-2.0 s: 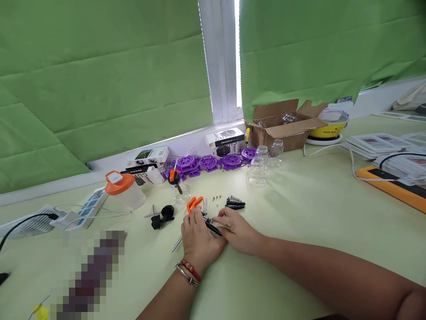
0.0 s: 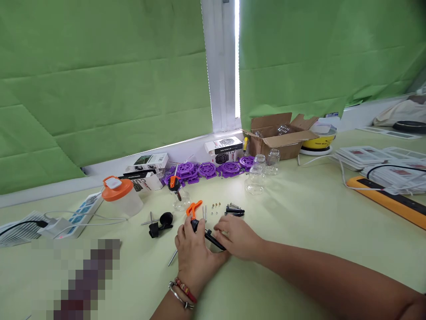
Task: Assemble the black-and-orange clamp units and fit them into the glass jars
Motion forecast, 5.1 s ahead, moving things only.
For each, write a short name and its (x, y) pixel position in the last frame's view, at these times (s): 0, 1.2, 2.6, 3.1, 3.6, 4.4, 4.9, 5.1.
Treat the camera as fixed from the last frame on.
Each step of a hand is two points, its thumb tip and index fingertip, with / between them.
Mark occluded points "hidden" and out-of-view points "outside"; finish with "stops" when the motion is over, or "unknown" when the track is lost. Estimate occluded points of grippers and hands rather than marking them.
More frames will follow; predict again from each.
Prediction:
black pump tube: (216, 243) (235, 228) (233, 219) stops
small metal spring: hidden hidden hidden (220, 233) (220, 235) (226, 240) stops
left hand: (220, 246)/(204, 221) (220, 227)/(228, 235) (234, 243)/(240, 249) (221, 236)/(223, 222) (221, 237)/(221, 224) (223, 242)/(229, 229) stops
right hand: (216, 235)/(216, 238) (227, 232)/(228, 234) (227, 233)/(224, 240) (229, 242)/(224, 238) (241, 192)/(244, 198) (232, 201)/(233, 203) (229, 207)/(229, 207) (229, 206)/(229, 207)

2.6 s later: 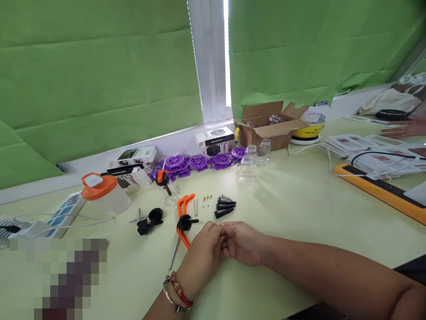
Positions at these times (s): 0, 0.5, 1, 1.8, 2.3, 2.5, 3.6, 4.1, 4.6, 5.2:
orange trigger lever: (181, 234) (181, 234) (181, 234) (181, 234) (181, 234) (181, 234) (181, 234) (181, 234) (181, 234) (183, 249)
small metal spring: hidden (210, 227) (210, 229) (216, 234) (217, 235) (217, 235) hidden hidden hidden hidden
bunch of black tubes and springs: (226, 204) (226, 204) (226, 204) (226, 204) (226, 204) (226, 204) (226, 204) (220, 200) (216, 182) (220, 183)
left hand: (224, 237)/(230, 242) (211, 231)/(213, 216) (211, 232)/(211, 218) (213, 236)/(219, 223) (213, 237)/(219, 224) (214, 237)/(219, 224) (215, 236)/(214, 223) (218, 241)/(219, 226) (220, 246)/(222, 228) (184, 233)/(179, 235)
right hand: (217, 226)/(214, 234) (220, 236)/(214, 232) (232, 184)/(234, 190) (222, 194)/(224, 196) (220, 200)/(220, 200) (220, 198)/(221, 200) (229, 194)/(228, 196) (217, 213)/(211, 197) (216, 188)/(212, 179) (207, 200)/(204, 202)

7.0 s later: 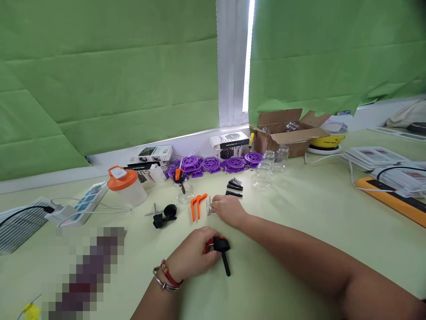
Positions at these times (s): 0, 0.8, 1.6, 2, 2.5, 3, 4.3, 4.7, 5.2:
black pump cap with metal spout: hidden (248, 194) (213, 223) (159, 221) (167, 219) (170, 210) (168, 212) stops
orange trigger lever: hidden (189, 221) (195, 210) stops
black-and-orange pump head with spout: (179, 176) (179, 176) (179, 176) (179, 176) (180, 177) (198, 158) (242, 218) (212, 226) (200, 215)
clear jar: (185, 192) (185, 192) (185, 192) (185, 192) (185, 191) (196, 181) (241, 232) (221, 268) (206, 259)
right hand: (212, 208)/(213, 212) (246, 195)/(248, 196) (214, 234)/(212, 222) (168, 238)/(164, 234) (176, 194)/(185, 175) (191, 182)/(196, 170) (242, 247)/(240, 224) (241, 196)/(243, 209) (231, 194)/(231, 204)

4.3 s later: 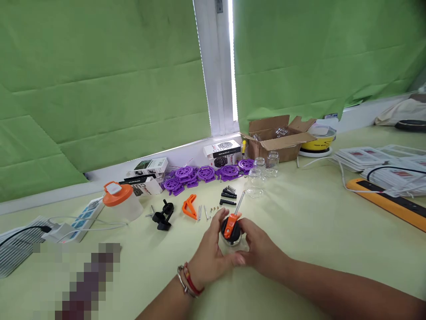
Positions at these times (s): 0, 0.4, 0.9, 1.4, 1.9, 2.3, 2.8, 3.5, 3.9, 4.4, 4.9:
black-and-orange pump head with spout: (231, 228) (201, 238) (190, 228) (190, 228) (187, 224) (182, 223) (166, 214) (176, 222) (191, 244) (188, 238) (193, 248)
clear jar: (232, 243) (210, 283) (196, 274) (196, 269) (187, 262) (179, 266) (180, 252) (203, 242) (218, 252) (213, 243) (220, 252)
left hand: (237, 249)/(223, 209) (211, 246)/(209, 229) (193, 228)/(196, 225) (193, 225)/(197, 224) (186, 219)/(195, 227) (180, 219)/(192, 225) (168, 216)/(181, 220) (172, 222)/(178, 215) (194, 223)/(193, 237) (186, 220)/(188, 236) (197, 221)/(195, 240)
right hand: (233, 258)/(231, 234) (230, 206)/(233, 219) (221, 205)/(222, 215) (217, 209)/(221, 212) (216, 207)/(215, 208) (212, 204)/(211, 202) (216, 198)/(212, 201) (213, 216)/(205, 227) (223, 269)/(214, 240) (223, 254)/(214, 225) (236, 280)/(226, 282)

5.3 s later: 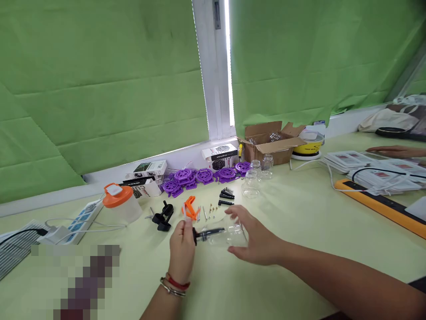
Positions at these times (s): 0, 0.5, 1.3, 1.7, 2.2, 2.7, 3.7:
black-and-orange pump head with spout: (194, 236) (188, 234) (198, 217) (203, 226) stops
clear jar: (226, 234) (278, 187) (270, 186) stops
left hand: (191, 220)/(191, 234) (189, 216)/(189, 230) (207, 237)/(191, 214) (222, 254)/(201, 213) (218, 246)/(204, 216) (216, 240)/(201, 218) (214, 239)/(201, 219)
right hand: (231, 241)/(225, 222) (274, 198)/(284, 187) (211, 234)/(210, 246) (207, 239)/(211, 255) (208, 239)/(212, 251) (217, 239)/(208, 230) (216, 240)/(208, 233)

